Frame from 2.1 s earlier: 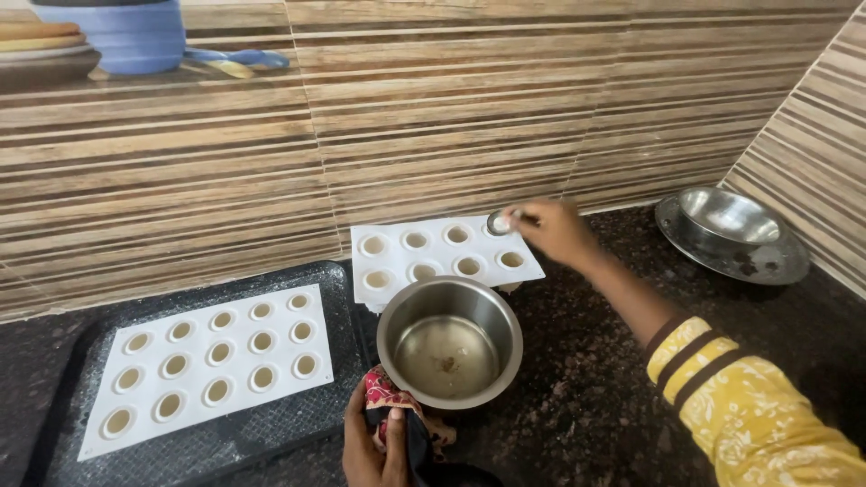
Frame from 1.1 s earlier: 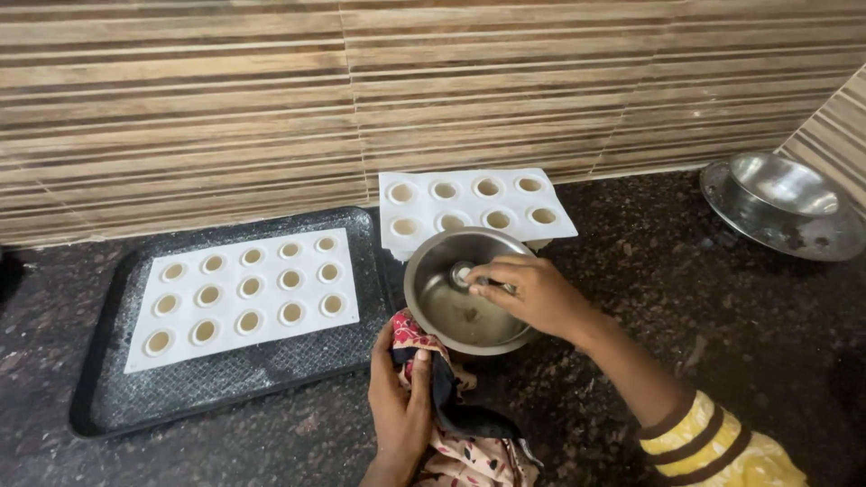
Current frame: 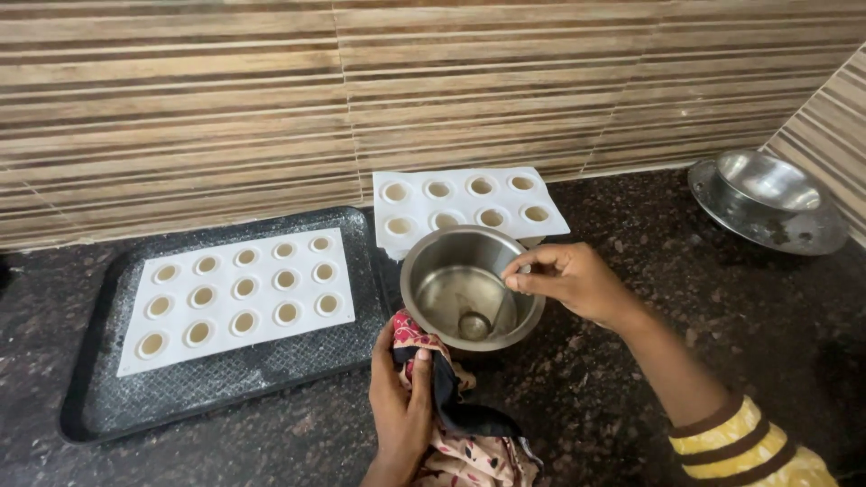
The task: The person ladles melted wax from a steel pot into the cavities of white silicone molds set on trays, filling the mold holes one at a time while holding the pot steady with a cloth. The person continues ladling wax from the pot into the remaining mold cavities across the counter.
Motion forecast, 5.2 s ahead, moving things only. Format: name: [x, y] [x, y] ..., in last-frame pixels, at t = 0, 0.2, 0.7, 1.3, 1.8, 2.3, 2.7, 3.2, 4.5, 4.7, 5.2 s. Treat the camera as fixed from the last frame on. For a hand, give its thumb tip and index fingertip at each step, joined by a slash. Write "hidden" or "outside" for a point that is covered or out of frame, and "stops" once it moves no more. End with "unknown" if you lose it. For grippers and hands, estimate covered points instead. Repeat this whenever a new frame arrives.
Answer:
small steel ladle: [494, 318] [496, 294] [547, 218] [560, 197] [560, 192] [521, 201] [502, 207] [499, 210] [522, 220] [506, 233] [475, 280]
pink and black patterned cloth: [453, 410] [453, 405] [445, 398] [443, 398] [443, 399] [445, 399] [447, 400] [445, 399] [441, 395] [440, 397] [447, 401]
right hand: [513, 284]/[506, 277] [521, 258]/[513, 252] [572, 170]/[566, 167] [563, 172]/[560, 164] [566, 164]/[565, 158] [524, 186]/[522, 177] [498, 209]/[497, 201] [498, 239]/[492, 232] [559, 275]/[554, 263] [570, 261]/[566, 249] [502, 290]/[497, 277]

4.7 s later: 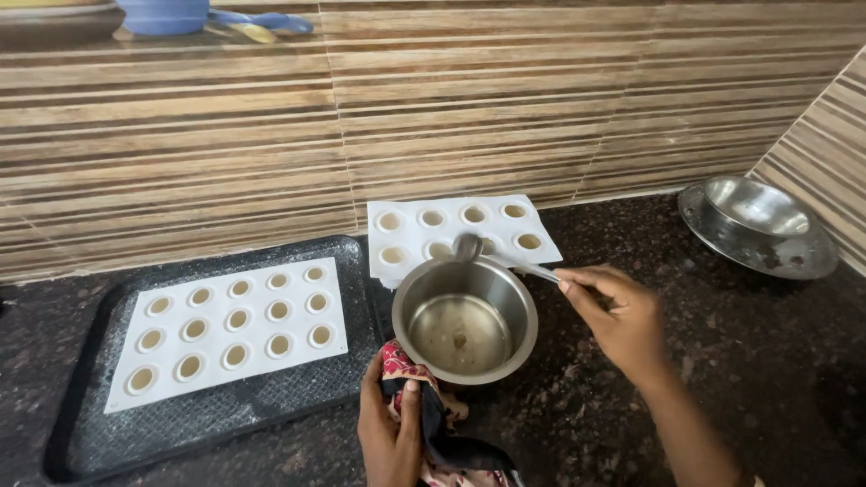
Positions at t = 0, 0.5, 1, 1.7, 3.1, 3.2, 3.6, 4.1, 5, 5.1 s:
small steel ladle: [501, 258] [471, 305] [452, 309] [450, 306] [466, 311] [473, 298] [499, 226] [495, 196] stops
right hand: [564, 286]/[560, 275] [498, 315]/[492, 302] [472, 312]/[468, 292] [463, 291]/[460, 273] [487, 269]/[477, 268] [495, 246]/[484, 246] [524, 170]/[513, 172] [508, 151]/[501, 151] [496, 158]/[492, 156] [492, 161]/[490, 159]

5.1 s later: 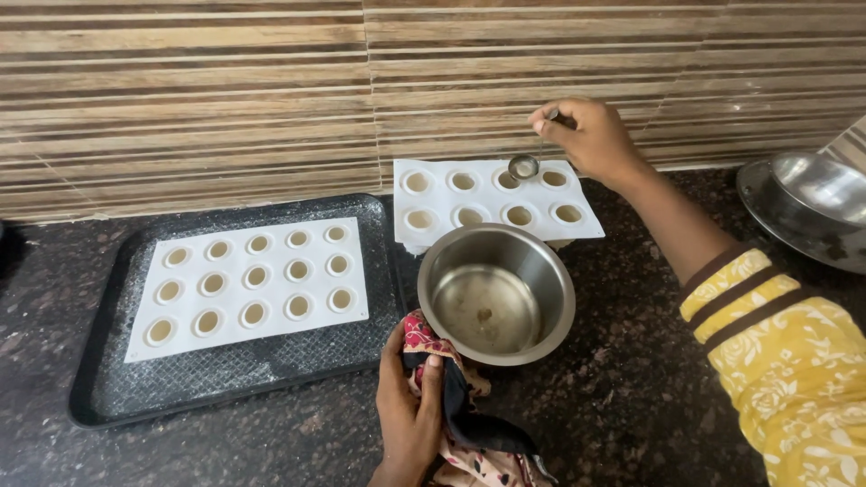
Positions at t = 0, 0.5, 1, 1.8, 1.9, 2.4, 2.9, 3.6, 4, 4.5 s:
small steel ladle: [534, 160] [519, 162] [479, 190] [511, 262] [502, 267] [482, 290] [480, 316] [498, 212] [488, 199] [472, 204]
right hand: [537, 125]/[534, 123] [510, 155]/[510, 149] [473, 199]/[470, 189] [524, 238]/[516, 229] [507, 255]/[501, 244] [477, 295]/[472, 286] [496, 300]/[487, 294] [528, 159]/[519, 158] [494, 168]/[493, 163] [472, 216]/[468, 209]

